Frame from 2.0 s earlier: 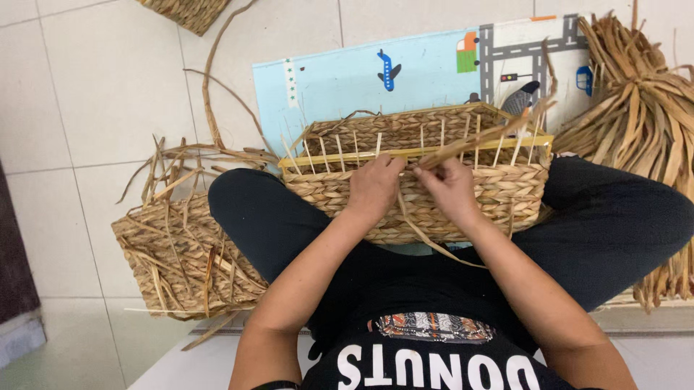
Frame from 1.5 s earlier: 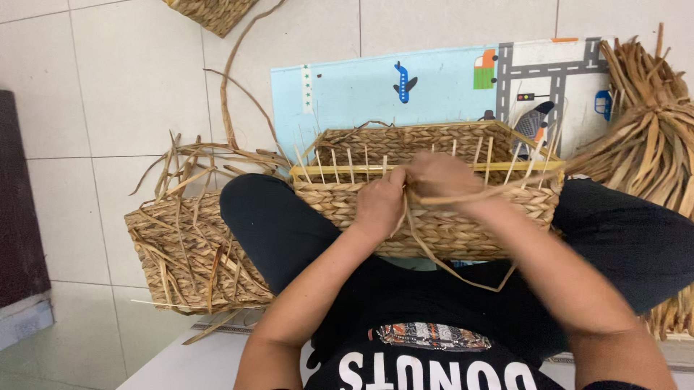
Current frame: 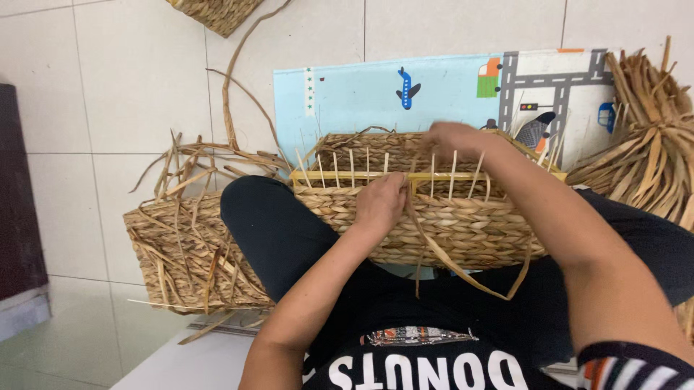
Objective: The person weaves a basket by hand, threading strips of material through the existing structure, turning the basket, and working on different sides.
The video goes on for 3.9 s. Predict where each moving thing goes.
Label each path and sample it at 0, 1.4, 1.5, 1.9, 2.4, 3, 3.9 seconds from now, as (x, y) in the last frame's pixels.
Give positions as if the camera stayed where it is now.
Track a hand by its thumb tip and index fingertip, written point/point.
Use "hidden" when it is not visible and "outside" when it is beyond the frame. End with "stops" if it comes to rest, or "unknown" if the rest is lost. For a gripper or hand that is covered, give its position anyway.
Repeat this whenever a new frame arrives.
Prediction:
partly woven rectangular basket: (425, 197) (423, 194) (419, 193) (422, 193) (425, 190) (431, 185) (434, 185)
dried reed weaving strip: (413, 200) (416, 172) (426, 163) (438, 172) (409, 180) (499, 209) (365, 151)
thin tapered dried reed strip: (461, 273) (461, 273) (461, 273) (461, 273) (461, 273) (461, 273) (584, 265)
left hand: (403, 191)/(401, 186) (402, 181)/(397, 169) (411, 188)/(413, 181) (424, 189)/(425, 183) (425, 194)/(418, 177) (433, 176)/(439, 175) (436, 177)/(438, 178)
right hand: (440, 148)/(428, 140) (425, 158)/(430, 162) (431, 161)/(432, 165) (448, 193)/(432, 166) (409, 178)/(407, 168) (581, 247)/(566, 229) (441, 188)/(447, 180)

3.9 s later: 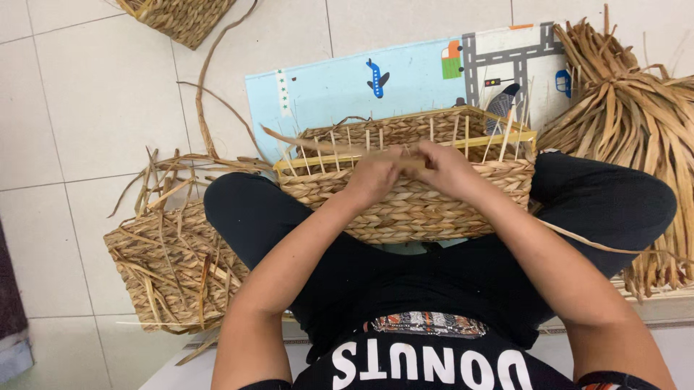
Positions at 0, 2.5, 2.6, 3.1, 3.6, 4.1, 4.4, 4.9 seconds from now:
partly woven rectangular basket: (407, 175) (428, 204) stops
long thick dried reed strip: (201, 82) (127, 109) (173, 121) (462, 137) (497, 213) (617, 220) (613, 214) (650, 240)
dried reed weaving strip: (336, 148) (516, 196) stops
thin tapered dried reed strip: (548, 225) (534, 251) stops
left hand: (404, 163)/(406, 164) (183, 153)/(176, 145) (210, 169)/(205, 155) (228, 148)/(215, 123) (446, 224)/(452, 194) (493, 217)/(493, 210) (476, 211)/(472, 209) (450, 211)/(446, 208)

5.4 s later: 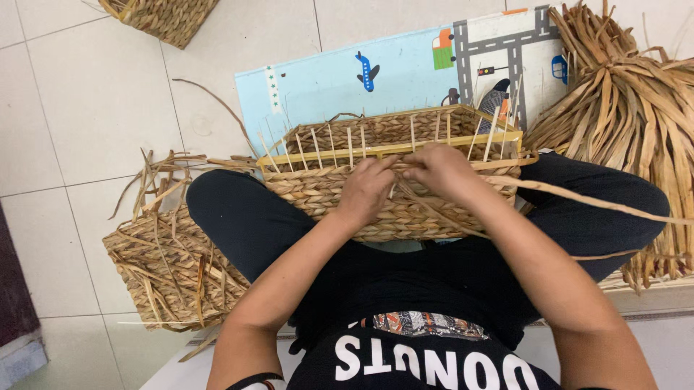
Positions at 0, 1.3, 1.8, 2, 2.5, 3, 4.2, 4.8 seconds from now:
long thick dried reed strip: (564, 193) (564, 196) (568, 200) (558, 232) (527, 244) (499, 229) (558, 182) (563, 170)
thin tapered dried reed strip: (477, 233) (541, 158) (547, 148) (530, 182) (546, 185) (566, 182) (529, 188) hidden
left hand: (396, 177)/(394, 177) (405, 162)/(404, 160) (405, 162)/(402, 165) (404, 166)/(406, 161) (411, 162)/(408, 163) (421, 160)/(421, 153) (417, 164)/(416, 163) (426, 158)/(421, 161)
right hand: (404, 173)/(406, 166) (422, 194)/(425, 178) (423, 161)/(424, 164) (412, 157)/(412, 163) (437, 171)/(437, 160) (478, 170)/(485, 161) (427, 147)/(425, 134) (461, 162)/(463, 149)

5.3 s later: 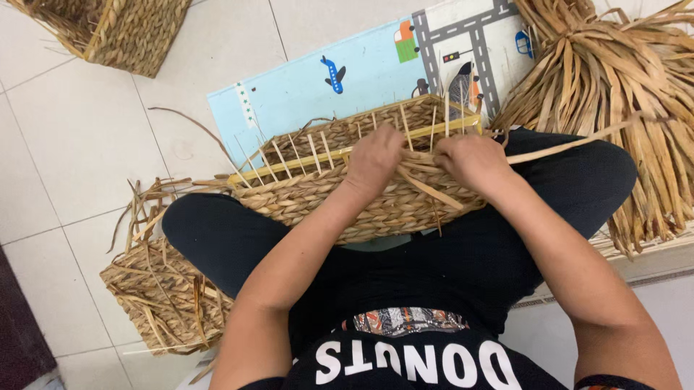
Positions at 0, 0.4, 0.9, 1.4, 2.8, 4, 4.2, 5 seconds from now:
long thick dried reed strip: (537, 154) (517, 131) (476, 129) (506, 151) (492, 125) (505, 86) (498, 76) (546, 123)
left hand: (402, 150)/(395, 146) (401, 154)/(405, 149) (409, 153)/(405, 152) (413, 160)/(409, 155) (407, 155)/(409, 149) (416, 161)/(410, 162) (414, 155)/(412, 156) (426, 144)/(419, 135)
right hand: (436, 158)/(444, 158) (427, 178)/(434, 163) (432, 162)/(437, 157) (430, 184)/(433, 186) (445, 169)/(455, 159) (422, 143)/(419, 140) (427, 157)/(426, 163) (464, 150)/(479, 146)

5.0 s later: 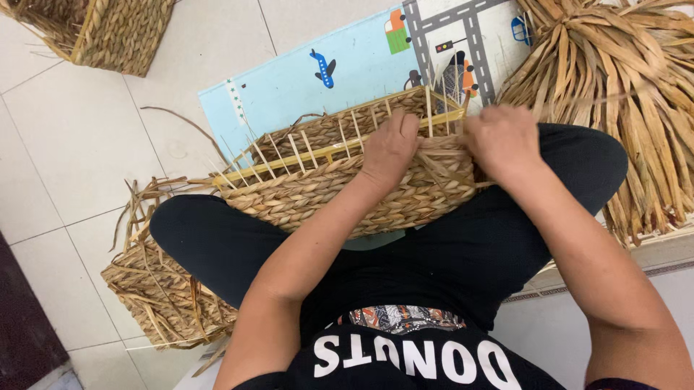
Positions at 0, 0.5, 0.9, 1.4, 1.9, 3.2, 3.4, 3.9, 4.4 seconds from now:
long thick dried reed strip: (542, 112) (510, 126) (499, 116) (502, 86) (528, 124) (539, 118) (531, 120) (523, 116) (535, 79)
left hand: (418, 138)/(411, 129) (418, 141)/(422, 138) (426, 141)/(425, 138) (427, 142)/(427, 142) (422, 144)/(421, 145) (424, 136)/(425, 142) (426, 134)/(423, 134) (445, 145)/(442, 140) (440, 138)/(438, 138)
right hand: (458, 142)/(473, 138) (440, 160)/(444, 149) (464, 128)/(480, 114) (441, 174)/(444, 166) (440, 145)/(437, 145) (446, 145)/(443, 139) (450, 149)/(453, 139) (456, 151)/(467, 144) (457, 149)/(460, 141)

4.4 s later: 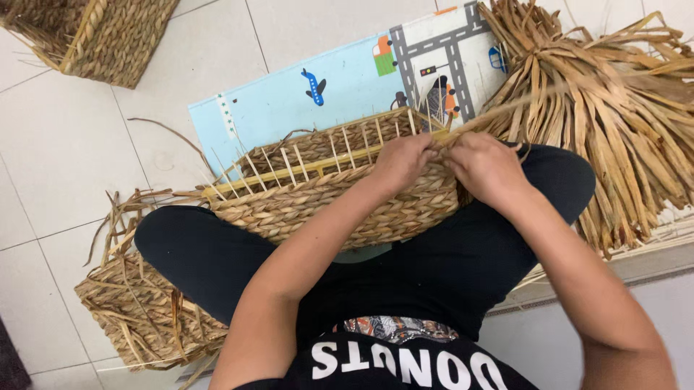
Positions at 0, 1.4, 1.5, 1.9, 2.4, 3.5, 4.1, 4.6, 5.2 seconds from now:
long thick dried reed strip: (520, 102) (578, 200) (578, 200) (599, 140) (581, 204) (581, 208) (588, 212) stops
left hand: (432, 153)/(430, 153) (437, 151)/(435, 151) (436, 151)/(435, 147) (449, 159)/(445, 157) (445, 148)/(440, 148) (435, 162)/(431, 163) (435, 155)/(439, 151) stops
right hand: (448, 164)/(451, 157) (460, 158)/(471, 154) (454, 171)/(467, 164) (454, 145)/(471, 143) (455, 184)/(464, 187) (445, 147)/(445, 146) (454, 139)/(456, 140) (486, 117)/(493, 101) (533, 87)/(573, 74)

